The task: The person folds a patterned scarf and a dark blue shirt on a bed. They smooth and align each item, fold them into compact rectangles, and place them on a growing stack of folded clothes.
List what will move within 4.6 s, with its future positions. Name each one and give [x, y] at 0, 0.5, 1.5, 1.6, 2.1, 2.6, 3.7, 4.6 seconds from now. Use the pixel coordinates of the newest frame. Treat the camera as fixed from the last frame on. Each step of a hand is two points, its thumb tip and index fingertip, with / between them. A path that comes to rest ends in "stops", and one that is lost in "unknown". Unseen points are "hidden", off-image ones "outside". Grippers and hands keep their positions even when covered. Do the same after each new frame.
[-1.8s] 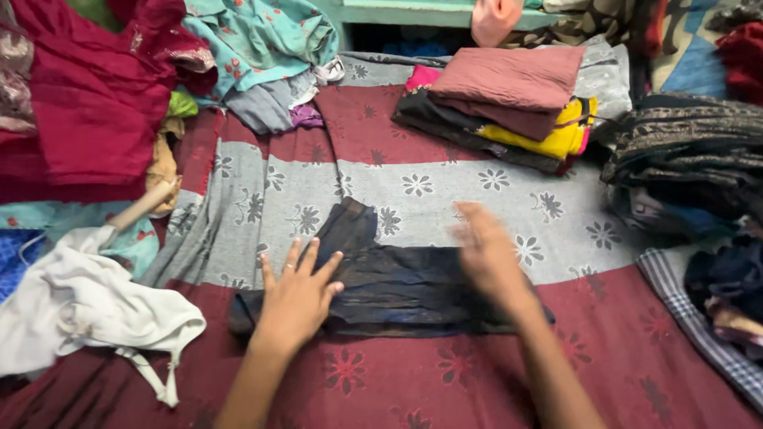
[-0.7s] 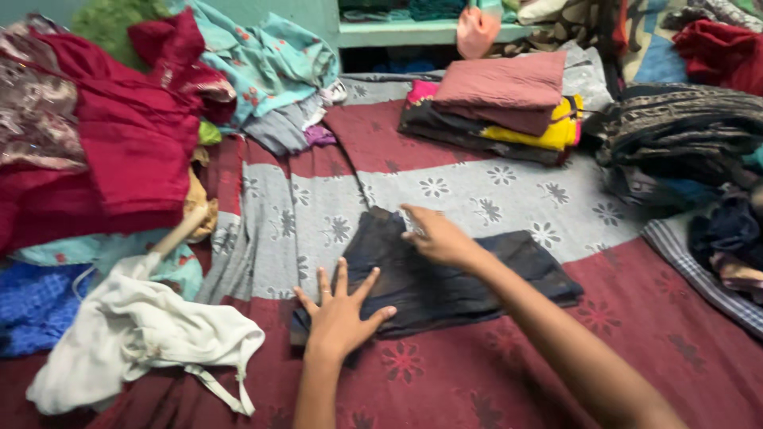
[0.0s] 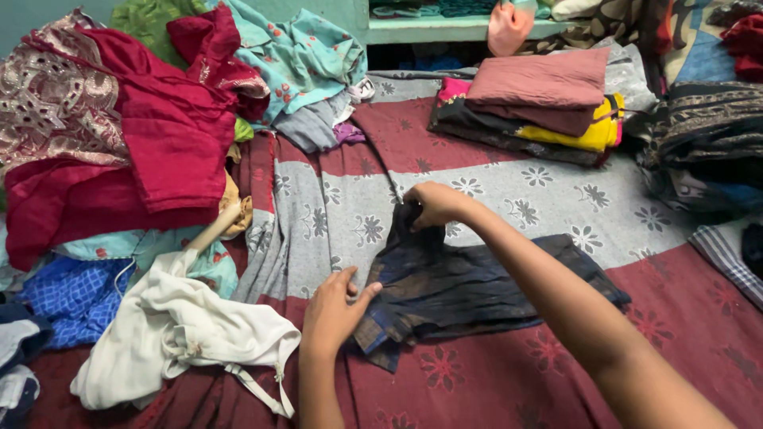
dark blue patterned shirt: [471, 290] [495, 291] [537, 281] [550, 276] [536, 279] [538, 267] [528, 283] [584, 279]
left hand: [378, 287]/[353, 270] [371, 299]/[342, 307] [475, 255]/[458, 232] [506, 254]/[495, 232] [514, 256]/[494, 226] [495, 317]/[487, 255] [456, 278]/[441, 303] [608, 252]/[589, 244]
right hand: [418, 231]/[410, 216] [429, 342]/[434, 280] [449, 363]/[463, 309] [452, 361]/[456, 311] [439, 363]/[455, 318] [502, 328]/[499, 305] [507, 336]/[528, 278] [527, 349]/[533, 322]

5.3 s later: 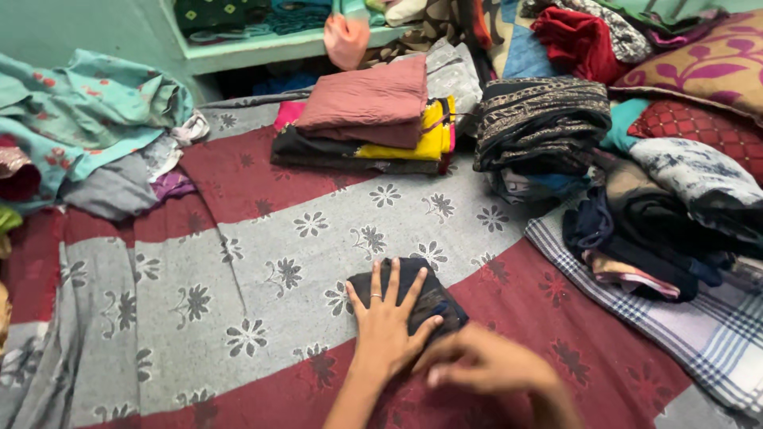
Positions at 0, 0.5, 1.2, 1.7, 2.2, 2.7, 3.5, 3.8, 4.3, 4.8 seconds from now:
dark blue patterned shirt: [411, 298] [404, 301] [411, 317] [403, 301] [400, 286] [402, 314] [392, 310] [391, 306] [405, 316] [415, 320]
left hand: [440, 318]/[424, 268] [441, 324]/[415, 269] [397, 308]/[381, 267] [413, 320]/[367, 268] [442, 328]/[424, 280] [452, 351]/[456, 337] [416, 331]/[369, 272] [421, 332]/[371, 271] [365, 293]/[339, 263] [352, 283]/[340, 259]
right hand: [436, 374]/[423, 360] [431, 291]/[443, 281] [374, 301]/[372, 265] [394, 282]/[385, 254] [418, 264]/[407, 247] [414, 273]/[414, 269] [403, 295]/[396, 259] [401, 294]/[395, 259] [421, 300]/[446, 268] [423, 298]/[423, 280]

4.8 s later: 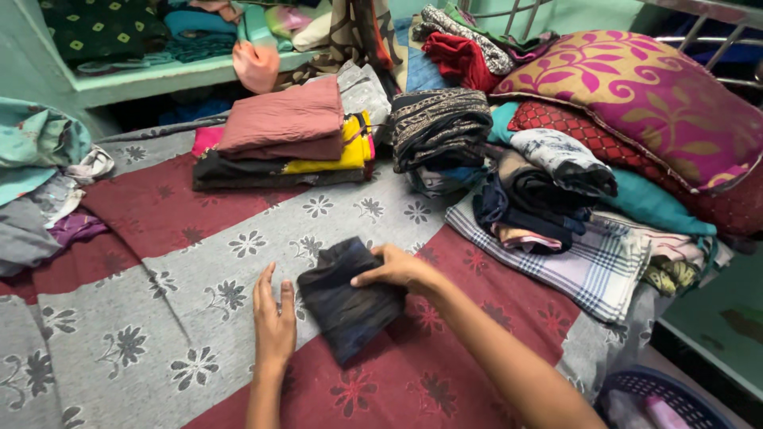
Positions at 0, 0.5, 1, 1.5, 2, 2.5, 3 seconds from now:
dark blue patterned shirt: [349, 298] [430, 204] [407, 233] hidden hidden hidden hidden
left hand: [288, 282]/[273, 264] [357, 309]/[335, 271] [271, 302]/[245, 275] [104, 377]/[33, 390] outside unknown
right hand: [356, 282]/[354, 268] [422, 232]/[418, 203] [254, 275]/[256, 221] [185, 339]/[185, 293] [216, 333]/[198, 299] [197, 335]/[190, 296] [207, 319]/[200, 289]

